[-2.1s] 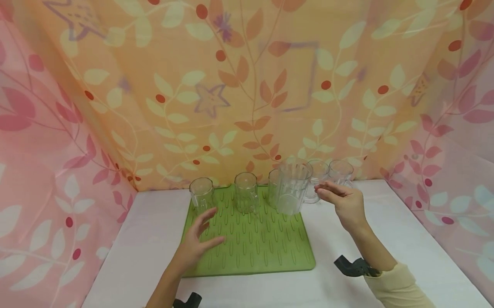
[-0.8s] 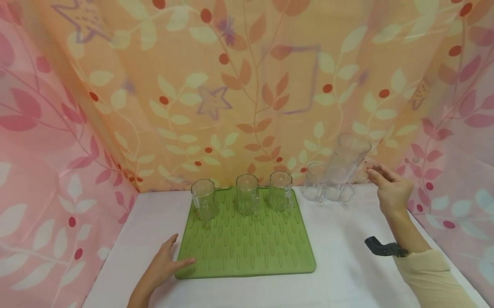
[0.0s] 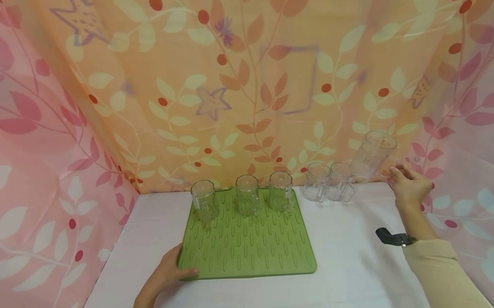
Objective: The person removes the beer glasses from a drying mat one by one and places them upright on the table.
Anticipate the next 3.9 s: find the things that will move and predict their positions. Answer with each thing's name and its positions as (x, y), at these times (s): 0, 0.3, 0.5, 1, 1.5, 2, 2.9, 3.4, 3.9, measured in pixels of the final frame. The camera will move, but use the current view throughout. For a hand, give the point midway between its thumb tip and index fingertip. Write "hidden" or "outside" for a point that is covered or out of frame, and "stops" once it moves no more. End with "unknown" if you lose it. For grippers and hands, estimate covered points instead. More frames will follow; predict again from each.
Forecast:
clear glass beer mug: (372, 157) (378, 159) (381, 161) (374, 172) (365, 183) stops
right hand: (394, 163) (399, 167) (400, 169) (394, 182) (384, 190) (379, 192) (383, 192) (364, 200) (335, 204)

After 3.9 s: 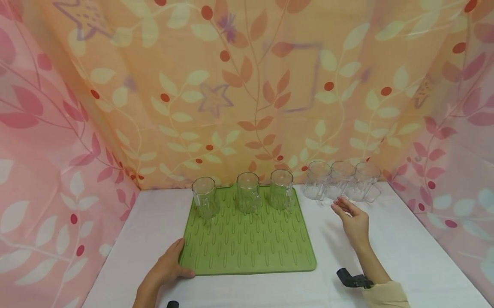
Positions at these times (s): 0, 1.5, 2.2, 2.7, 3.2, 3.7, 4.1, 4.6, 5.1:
clear glass beer mug: (281, 190) (281, 190) (284, 190) (285, 192) (286, 195) (283, 199) (280, 205) (274, 213) (271, 216)
right hand: (336, 202) (288, 202) (296, 198) (302, 198) (304, 200) (304, 204) (302, 210) (296, 216) (292, 218)

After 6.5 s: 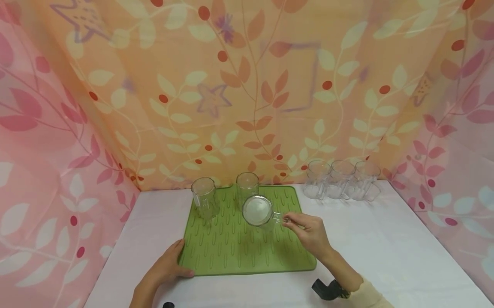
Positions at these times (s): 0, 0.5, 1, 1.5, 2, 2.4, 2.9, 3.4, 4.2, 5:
clear glass beer mug: (260, 214) (259, 214) (259, 213) (260, 214) (259, 216) (258, 219) (256, 224) (255, 224) (254, 223) (252, 220)
left hand: (187, 259) (186, 260) (192, 242) (219, 223) (238, 211) (246, 213) (250, 215) (249, 215) (249, 217) (246, 221)
right hand: (283, 223) (283, 222) (284, 223) (285, 225) (283, 227) (279, 230) (277, 235) (276, 236) (273, 238) (274, 233)

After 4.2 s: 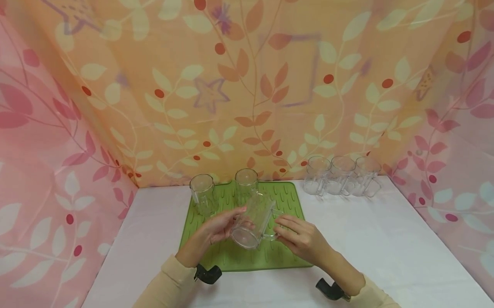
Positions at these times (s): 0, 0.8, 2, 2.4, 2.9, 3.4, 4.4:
left hand: (248, 214) (245, 218) (249, 224) (249, 225) stops
right hand: (273, 236) (274, 231) (282, 213) (282, 215) (282, 218) stops

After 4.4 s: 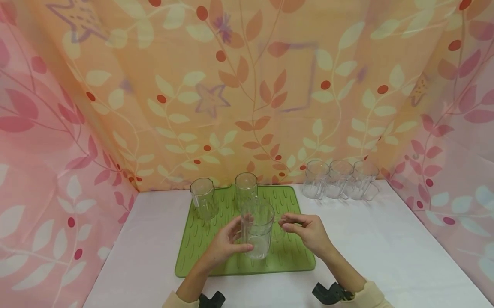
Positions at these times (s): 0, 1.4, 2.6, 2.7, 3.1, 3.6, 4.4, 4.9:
clear glass beer mug: (259, 229) (294, 205) (320, 203) (322, 204) (327, 206) (329, 207) stops
left hand: (250, 230) (211, 232) (186, 247) (186, 248) (185, 254) (186, 260) stops
right hand: (282, 223) (318, 211) (342, 213) (343, 214) (348, 216) (350, 219) (350, 222) (355, 224)

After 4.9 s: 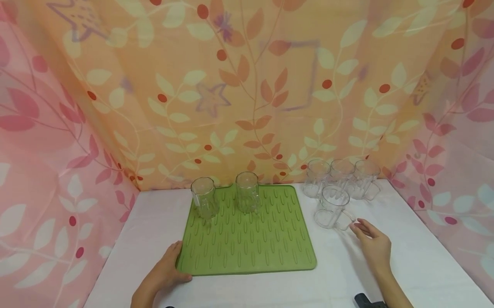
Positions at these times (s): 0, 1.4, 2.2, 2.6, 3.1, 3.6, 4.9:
clear glass beer mug: (247, 192) (247, 192) (247, 192) (247, 192) (247, 192) (248, 192) (256, 196)
right hand: (356, 223) (329, 203) (278, 199) (264, 201) (253, 203) (255, 199) (269, 203)

